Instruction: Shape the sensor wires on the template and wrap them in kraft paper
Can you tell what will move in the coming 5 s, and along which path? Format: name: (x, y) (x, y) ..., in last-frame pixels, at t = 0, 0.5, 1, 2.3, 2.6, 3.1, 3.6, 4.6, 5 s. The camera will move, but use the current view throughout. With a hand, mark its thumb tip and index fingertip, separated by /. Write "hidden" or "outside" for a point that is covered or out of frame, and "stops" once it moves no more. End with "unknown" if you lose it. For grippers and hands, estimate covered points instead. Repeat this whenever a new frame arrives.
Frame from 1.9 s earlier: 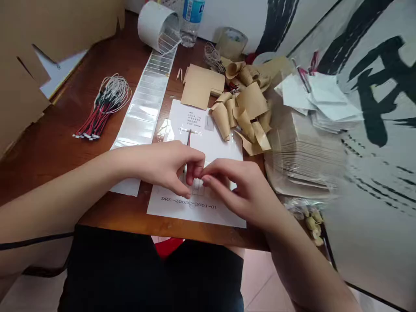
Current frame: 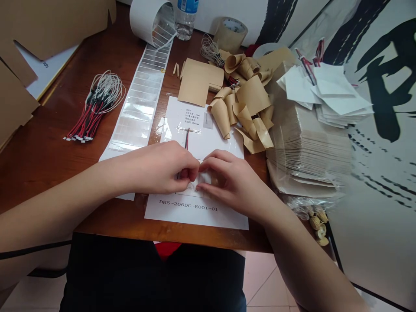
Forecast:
left hand: (185, 180)/(187, 186) (187, 180)/(187, 185) (186, 179)/(186, 184) (186, 180)/(189, 182) (188, 177)/(190, 182) (193, 181)/(197, 180) (196, 182)/(196, 179) (189, 174)/(191, 174) (189, 174)/(190, 176)

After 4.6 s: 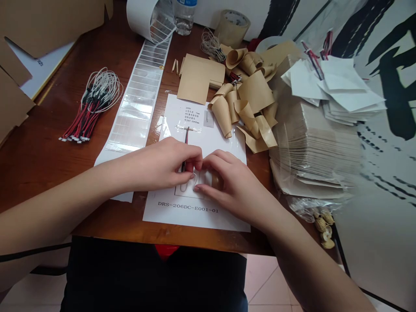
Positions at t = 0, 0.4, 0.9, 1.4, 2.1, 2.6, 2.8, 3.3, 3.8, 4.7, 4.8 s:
left hand: (188, 175)/(190, 175) (188, 174)/(189, 177) (189, 171)/(188, 175) (191, 170)/(187, 173) (185, 171)/(189, 170) (183, 178)/(191, 169) (186, 179)/(192, 166) (187, 179)/(191, 168) (187, 178)/(186, 168) stops
right hand: (197, 183)/(198, 174) (199, 180)/(198, 175) (198, 177)/(200, 173) (199, 174)/(202, 173) (209, 168)/(204, 170) (200, 172)/(196, 174) (198, 171)/(194, 174) (197, 172)/(191, 177) (197, 169)/(193, 175) (200, 168)/(192, 173) (202, 165)/(193, 169)

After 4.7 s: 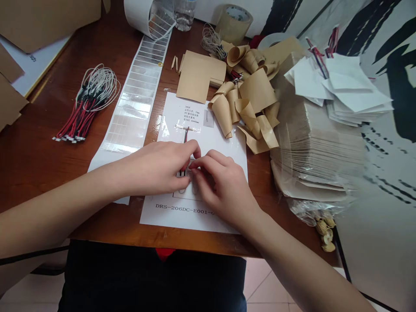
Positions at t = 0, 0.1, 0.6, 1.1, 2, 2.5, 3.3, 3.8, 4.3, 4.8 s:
left hand: (187, 177)/(186, 168) (185, 176)/(186, 167) (186, 171)/(190, 164) (186, 167)/(193, 163) (182, 168)/(192, 160) (185, 169)/(192, 163) (192, 168)/(192, 164) (191, 169)/(191, 164) stops
right hand: (198, 170)/(190, 174) (201, 167)/(192, 171) (211, 163)/(198, 162) (206, 178)/(188, 182) (204, 184)/(183, 175) (209, 179)/(184, 177) (202, 168)/(201, 152) (200, 169)/(198, 158) (209, 168)/(197, 175) (209, 167)/(201, 176)

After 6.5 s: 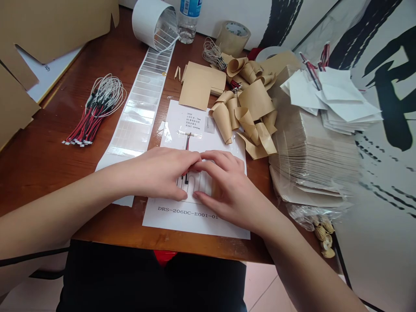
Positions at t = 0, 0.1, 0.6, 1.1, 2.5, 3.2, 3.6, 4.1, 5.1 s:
left hand: (184, 192)/(192, 174) (185, 192)/(191, 176) (183, 191)/(192, 176) (181, 183)/(185, 180) (179, 179)/(195, 165) (189, 167)/(191, 160) stops
right hand: (200, 189)/(191, 175) (200, 189)/(190, 175) (198, 187)/(190, 176) (200, 176)/(191, 177) (203, 168)/(207, 170) stops

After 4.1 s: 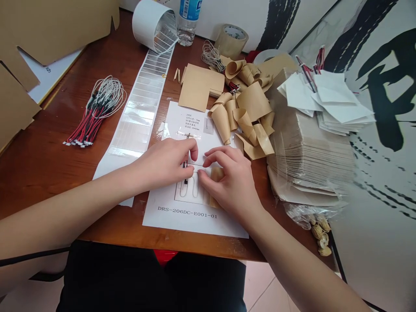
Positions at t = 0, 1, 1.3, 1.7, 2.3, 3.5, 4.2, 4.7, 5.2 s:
roll strip of silver foil stickers: (141, 102) (141, 102) (141, 102) (141, 102) (143, 101) (163, 89) (170, 95) stops
left hand: (190, 168)/(190, 163) (189, 168)/(190, 163) (190, 163)/(190, 164) (156, 154)/(156, 134) (140, 155)/(140, 138) (181, 135)/(179, 139) (195, 143)/(194, 149) (195, 146)/(191, 153) (194, 156)/(189, 156)
right hand: (202, 169)/(205, 170) (202, 171)/(206, 168) (206, 165)/(208, 167) (204, 163)/(210, 167) (209, 156)/(213, 159) (182, 144)/(182, 145) (190, 144)/(190, 152) (191, 146)/(188, 151) (194, 146)/(184, 152)

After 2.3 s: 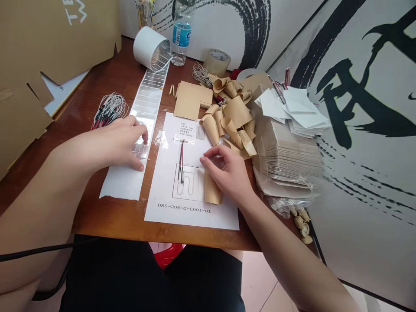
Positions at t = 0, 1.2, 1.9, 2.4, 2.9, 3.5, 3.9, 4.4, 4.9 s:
roll strip of silver foil stickers: (144, 113) (163, 105) (167, 109) (169, 109) (169, 109) (169, 109) (169, 109) (168, 106) (149, 142)
small silver foil sticker: hidden hidden hidden hidden hidden hidden hidden (175, 135) (171, 119)
left hand: (142, 160)/(142, 144) (177, 140)/(176, 143) (188, 146)/(188, 151) (189, 148)/(185, 154) (188, 156)/(184, 156) (185, 153)/(180, 159) (184, 152)/(179, 158) (171, 133)/(168, 141) (166, 119)/(165, 123)
right hand: (202, 158)/(205, 161) (178, 147)/(178, 148) (184, 147)/(185, 154) (186, 149)/(183, 153) (188, 148)/(180, 153) (189, 151)/(179, 156) (190, 152)/(180, 157) (184, 155)/(196, 157) (151, 194)/(142, 187)

